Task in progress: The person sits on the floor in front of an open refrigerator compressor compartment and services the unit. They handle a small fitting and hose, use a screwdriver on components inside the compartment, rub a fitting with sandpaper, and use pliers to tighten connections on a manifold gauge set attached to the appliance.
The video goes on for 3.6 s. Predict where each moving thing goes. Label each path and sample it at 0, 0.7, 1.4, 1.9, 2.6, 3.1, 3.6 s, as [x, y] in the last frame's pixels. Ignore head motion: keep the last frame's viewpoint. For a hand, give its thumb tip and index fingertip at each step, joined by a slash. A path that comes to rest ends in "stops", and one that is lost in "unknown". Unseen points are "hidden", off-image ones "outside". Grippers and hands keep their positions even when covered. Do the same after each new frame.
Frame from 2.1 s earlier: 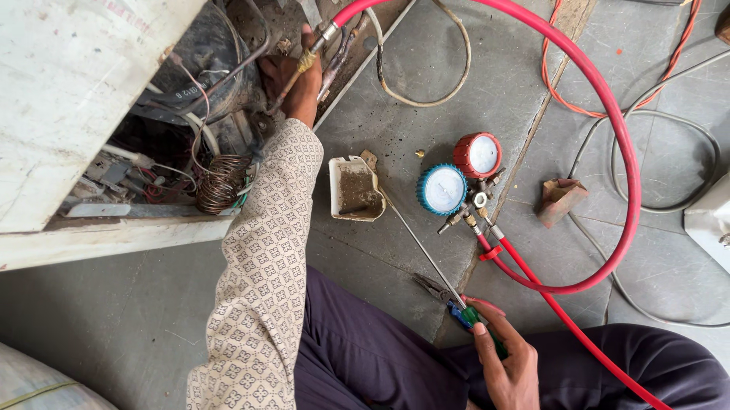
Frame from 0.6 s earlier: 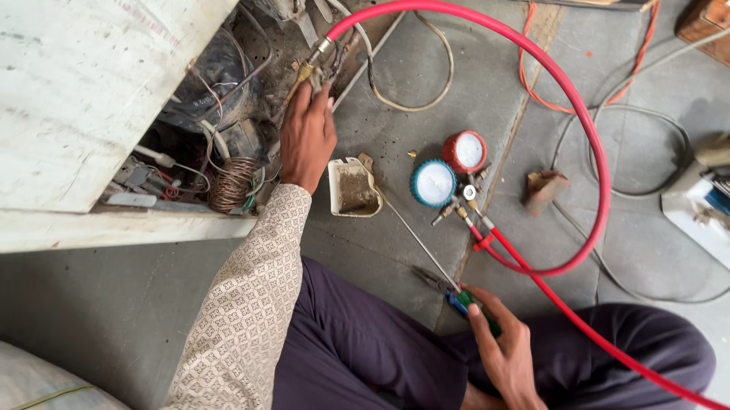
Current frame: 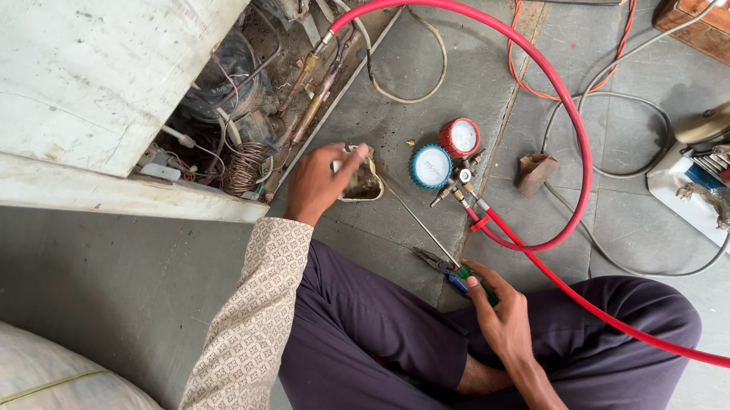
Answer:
left hand: [364, 147]/[351, 164] [344, 110]/[293, 89] [337, 61]/[302, 59] [344, 94]/[309, 78] [377, 168]/[350, 141] [368, 134]/[319, 116] [366, 126]/[312, 106]

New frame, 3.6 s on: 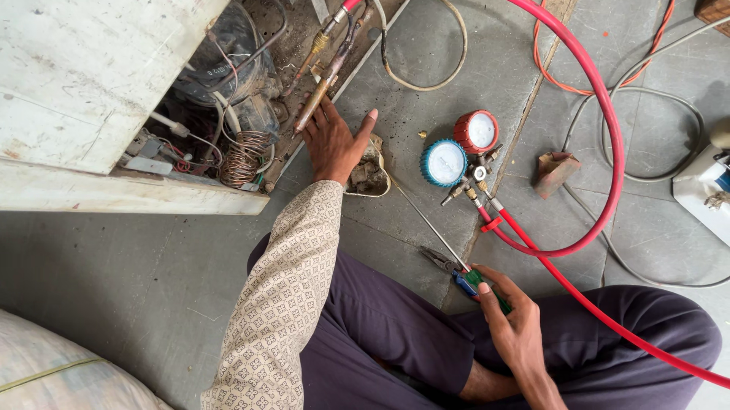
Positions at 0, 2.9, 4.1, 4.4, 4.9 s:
green-handled screwdriver: [456, 256] hidden [446, 247] stops
left hand: [375, 114]/[317, 90] [387, 127]/[366, 110] [328, 124]/[302, 88] [324, 116]/[307, 86] [320, 106]/[312, 88]
right hand: [480, 286]/[478, 268] [476, 269]/[475, 254] [473, 275]/[469, 258] stops

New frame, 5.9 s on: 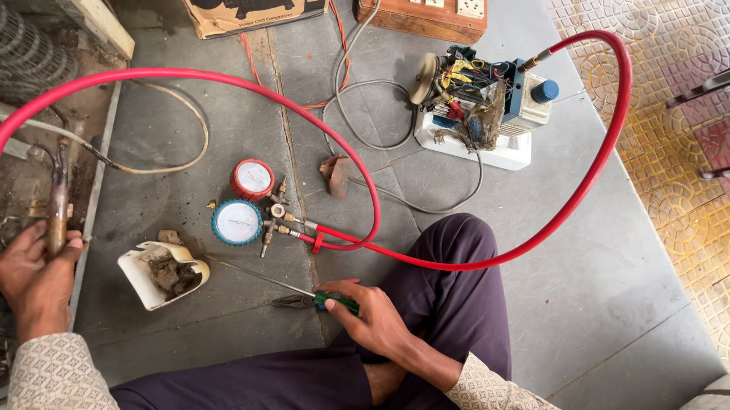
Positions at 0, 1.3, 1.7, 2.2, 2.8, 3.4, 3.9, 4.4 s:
green-handled screwdriver: [301, 292] [305, 286] [305, 287] [305, 285] [298, 292] [265, 307] stops
pliers with blue and red handles: [308, 303] [308, 303] [308, 303] [308, 303] [308, 303] [316, 300] [325, 288] [315, 278]
left hand: [83, 244]/[56, 223] [142, 263]/[129, 226] [143, 251]/[148, 242] [150, 261]/[152, 247] [174, 218]/[168, 199] [155, 230]/[154, 218] [146, 218]/[141, 210] [207, 235]/[182, 225]
right hand: [328, 303]/[321, 289] [333, 298]/[324, 284] [332, 299]/[323, 285] [331, 298]/[322, 284] [329, 332]/[327, 297] [324, 313]/[319, 288] [326, 302]/[330, 281] [310, 292]/[315, 295]

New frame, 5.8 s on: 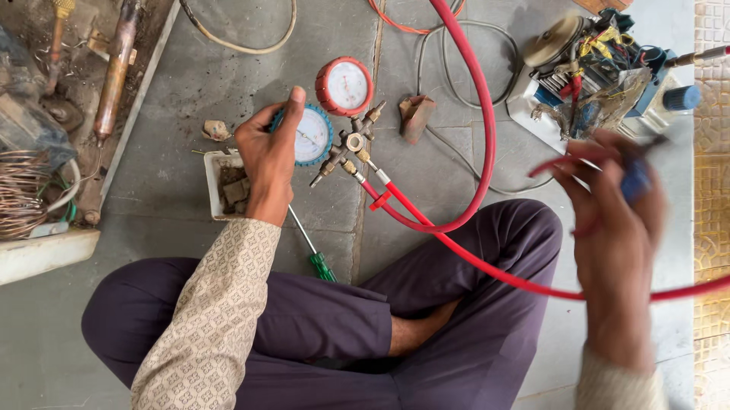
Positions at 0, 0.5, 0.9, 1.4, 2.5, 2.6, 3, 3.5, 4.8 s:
pliers with blue and red handles: [622, 165] [622, 195] [453, 306] [424, 139] [412, 134] [412, 133] [413, 135] [413, 134] [413, 141]
left hand: [300, 91]/[305, 109] [299, 90]/[299, 103] [292, 76]/[301, 115] [291, 76]/[304, 99] [296, 83]/[307, 109] [295, 82]/[305, 114] [295, 83]/[301, 122] [334, 106]/[320, 110] [328, 105]/[316, 107]
right hand: [603, 162]/[592, 140] [590, 214]/[585, 184] [462, 324]/[442, 315] [419, 155]/[412, 149] [403, 146]/[404, 125] [403, 145]/[404, 125] [390, 155]/[397, 141] [415, 138]/[410, 159] [401, 148]/[388, 148]

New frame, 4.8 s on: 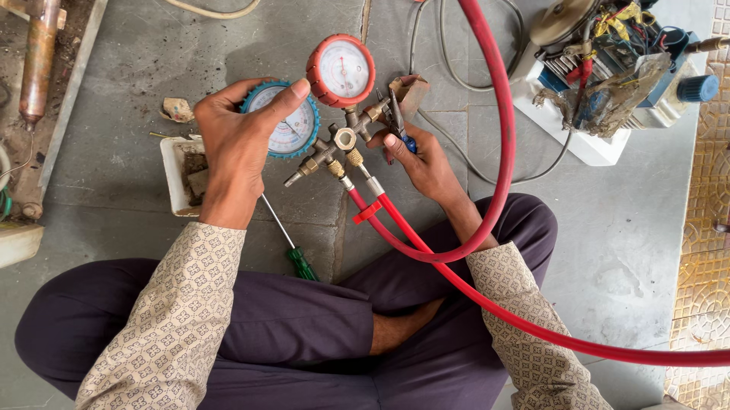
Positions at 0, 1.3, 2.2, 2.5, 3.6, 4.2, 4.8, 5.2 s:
pliers with blue and red handles: [400, 128] [400, 129] [399, 132] [399, 129] [357, 208] [325, 220] [323, 212] [327, 210]
left hand: [301, 88]/[288, 89] [282, 71]/[283, 91] [286, 70]/[287, 96] [308, 93]/[298, 97] [275, 69]/[278, 81] [282, 80]/[283, 94] [287, 87]/[288, 101] [288, 87]/[288, 102]
right hand: [387, 137]/[374, 135] [378, 138]/[392, 150] [365, 156]/[396, 157] [367, 154]/[400, 157] [345, 214]/[339, 220] [314, 226]/[300, 220] [313, 220]/[292, 231] [314, 217]/[316, 237]

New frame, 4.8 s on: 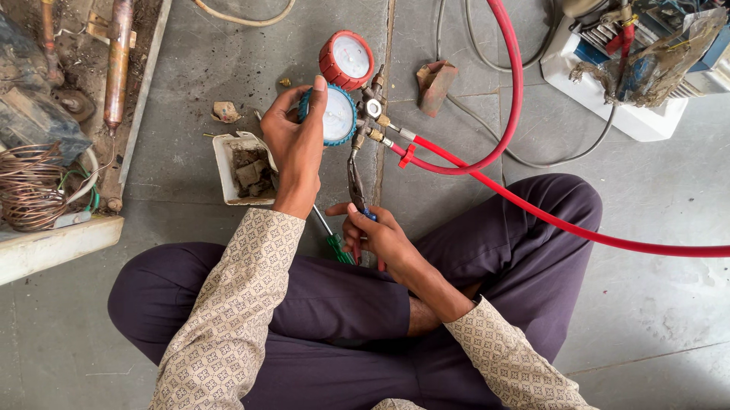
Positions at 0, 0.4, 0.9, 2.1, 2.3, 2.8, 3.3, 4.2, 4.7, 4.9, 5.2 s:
pliers with blue and red handles: [358, 198] [362, 196] [371, 194] [377, 179] [375, 179] stops
manifold gauge set with red hoses: [355, 102] [355, 103] [357, 107] [371, 114] [363, 105] [366, 105] [368, 109] [366, 103] [368, 107] stops
left hand: [320, 80]/[322, 95] [322, 80]/[322, 96] [323, 83]/[321, 98] [344, 90]/[345, 95] [330, 79]/[330, 87] [329, 77]/[333, 86] [337, 82]/[336, 86] [326, 77]/[331, 84] [327, 77]/[336, 90] stops
right hand: [349, 205]/[330, 217] [350, 203]/[353, 222] [364, 208]/[367, 223] [376, 193]/[398, 191] [370, 194]/[383, 186] [363, 195]/[368, 202] [368, 199]/[381, 200] [363, 194]/[362, 194] [358, 193]/[356, 199] [361, 194]/[368, 208] [364, 198]/[374, 211]

